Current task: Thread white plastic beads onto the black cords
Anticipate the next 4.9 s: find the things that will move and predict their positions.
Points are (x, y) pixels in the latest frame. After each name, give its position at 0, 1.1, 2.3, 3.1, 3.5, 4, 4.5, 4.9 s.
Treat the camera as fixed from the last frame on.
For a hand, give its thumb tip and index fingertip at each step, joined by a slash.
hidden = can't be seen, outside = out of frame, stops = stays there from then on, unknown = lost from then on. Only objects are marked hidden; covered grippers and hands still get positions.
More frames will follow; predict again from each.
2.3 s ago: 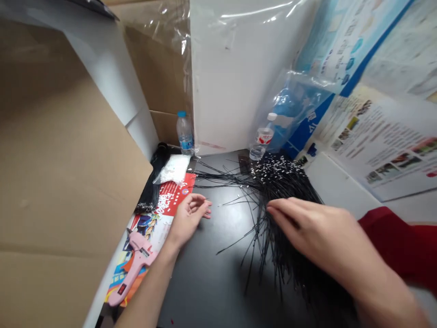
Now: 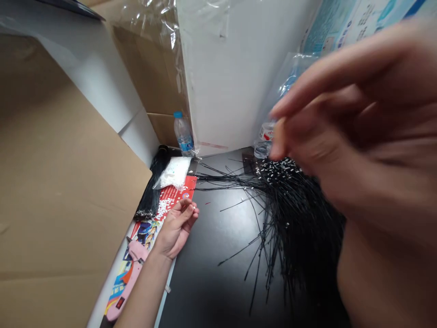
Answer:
thin black cord: (272, 123) (232, 222) (230, 224) stops
small white plastic bead: (195, 207) (228, 221) (226, 221) (227, 223) stops
left hand: (197, 206)/(189, 202) (229, 222)/(226, 217) (229, 219)/(222, 218) (232, 224)/(226, 221) (232, 226)/(226, 222) (231, 226)/(225, 222) (232, 225)/(225, 223) (233, 225)/(221, 224)
right hand: (261, 149)/(252, 151) (229, 221)/(230, 221) (231, 221)/(230, 225) (230, 228)/(229, 233) stops

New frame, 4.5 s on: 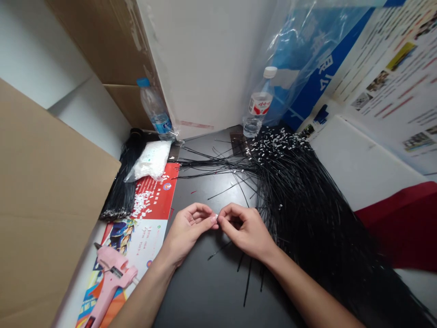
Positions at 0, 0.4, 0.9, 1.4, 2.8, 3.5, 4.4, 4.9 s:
thin black cord: (218, 218) (219, 218) (216, 216) (217, 217) (217, 219) (216, 220) (214, 214) (290, 158)
small white plastic bead: (216, 216) (217, 217) (214, 213) (215, 215) (216, 217) (215, 217) (202, 205) hidden
left hand: (220, 217)/(213, 214) (221, 216)/(208, 216) (218, 214)/(205, 214) (219, 215)/(207, 215) (220, 218)/(204, 218) (219, 217)/(197, 222) (205, 205)/(192, 212) (184, 203)/(179, 201)
right hand: (219, 220)/(218, 224) (219, 219)/(218, 224) (217, 219)/(215, 221) (218, 218)/(216, 222) (219, 220)/(219, 227) (217, 219)/(216, 226) (223, 222)/(221, 224) (291, 153)/(303, 151)

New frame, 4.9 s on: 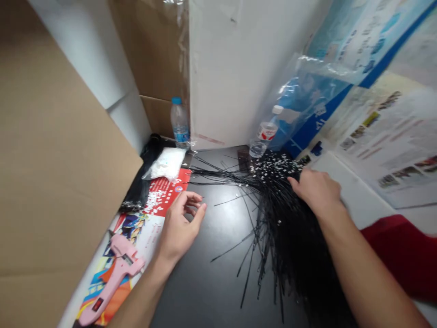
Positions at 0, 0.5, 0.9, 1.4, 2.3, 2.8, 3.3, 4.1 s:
thin black cord: hidden (195, 184) (197, 187) (201, 183) (205, 184) (211, 171) (217, 185) (227, 211)
small white plastic bead: hidden hidden hidden hidden hidden (207, 195) (215, 199) (222, 207)
left hand: (200, 204)/(196, 201) (149, 201)/(156, 196) (162, 200)/(163, 197) (176, 185)/(173, 184) (184, 188)/(185, 191) (206, 197)/(209, 195) (221, 201)/(214, 196) (228, 208)/(223, 204)
right hand: (291, 176)/(300, 176) (205, 185)/(205, 187) (206, 187)/(207, 189) (210, 189)/(206, 190) (211, 185)/(209, 188) (217, 172)/(211, 171) unknown

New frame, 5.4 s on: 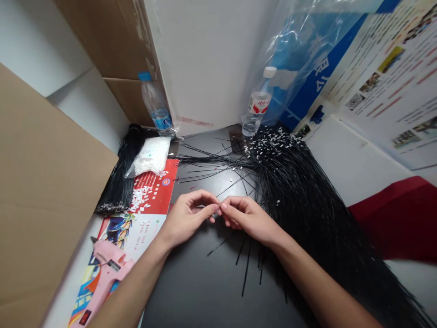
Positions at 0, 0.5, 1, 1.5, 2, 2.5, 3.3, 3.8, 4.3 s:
thin black cord: (220, 206) (221, 205) (220, 208) (218, 205) (236, 178) (218, 203) stops
small white plastic bead: (218, 206) (218, 205) (217, 206) (214, 203) (209, 200) (214, 203) (216, 205) (213, 200) (216, 204)
left hand: (222, 206)/(221, 207) (224, 206)/(219, 205) (221, 207)/(220, 207) (218, 202)/(215, 204) (215, 199)/(211, 202) (218, 205)/(215, 206) (221, 206)/(219, 206) (216, 199)/(214, 200) (219, 204)/(218, 204)
right hand: (217, 204)/(220, 218) (220, 205)/(220, 212) (220, 211)/(220, 216) (221, 207)/(216, 209) (270, 150)/(263, 151) (220, 210)/(221, 210) (226, 207)/(221, 208) (226, 208)/(224, 203) (228, 206)/(226, 210)

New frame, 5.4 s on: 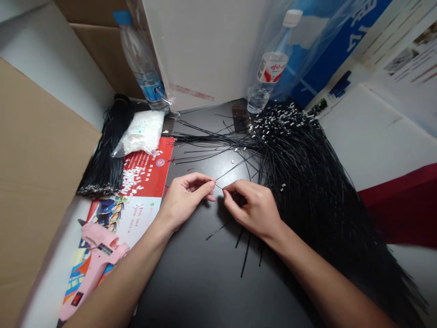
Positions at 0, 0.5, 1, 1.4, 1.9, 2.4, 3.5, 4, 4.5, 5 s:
thin black cord: (219, 187) (217, 187) (219, 187) (231, 172) (223, 187) (224, 189) (225, 191) (221, 188) (266, 175) (265, 140)
small white plastic bead: (214, 183) (212, 181) (217, 185) (215, 181) (218, 186) (222, 190) (223, 191) (218, 186) hidden hidden
left hand: (222, 182)/(216, 183) (217, 178)/(213, 181) (221, 184)/(220, 185) (219, 180)/(216, 179) (223, 187)/(219, 183) (226, 192)/(224, 190) (233, 196)/(225, 190) (225, 186)/(219, 186) (219, 183)/(217, 182) (144, 182)/(150, 181)
right hand: (226, 191)/(226, 198) (224, 194)/(223, 199) (215, 187)/(218, 195) (243, 170)/(250, 174) (227, 191)/(228, 194) (224, 193)/(223, 196) (226, 194)/(226, 201) (224, 190)/(221, 192) (283, 172)/(283, 177) (264, 138)/(271, 139)

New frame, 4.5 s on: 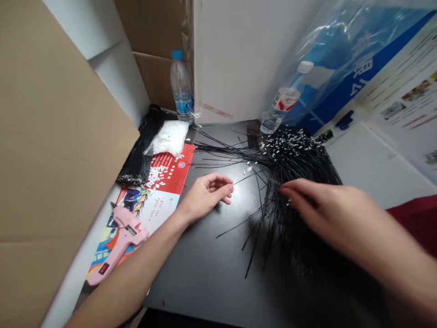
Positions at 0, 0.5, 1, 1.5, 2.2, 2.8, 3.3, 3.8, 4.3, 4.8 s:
thin black cord: (277, 187) (276, 158) hidden hidden hidden hidden hidden hidden hidden hidden
thin black cord: hidden hidden (199, 162) (196, 164) (215, 147) (214, 166) (214, 170) (215, 169) (214, 170) (213, 173)
small white plastic bead: hidden hidden hidden (189, 168) (207, 174) (210, 169) (210, 168) (210, 168) (210, 169) (210, 172)
left hand: (237, 188)/(234, 187) (173, 179)/(178, 178) (163, 180)/(166, 185) (187, 169)/(188, 169) (212, 173)/(210, 173) (215, 170)/(209, 169) (216, 169)/(209, 167) (214, 167)/(205, 164) (212, 169)/(211, 166) (213, 172)/(211, 171)
right hand: (292, 186)/(291, 190) (276, 156)/(281, 157) (204, 164)/(204, 163) (198, 165)/(197, 165) (216, 150)/(212, 150) (213, 164)/(213, 166) (214, 171)/(218, 168) (218, 160)/(217, 161) (214, 168)/(213, 174) (214, 174)/(212, 179)

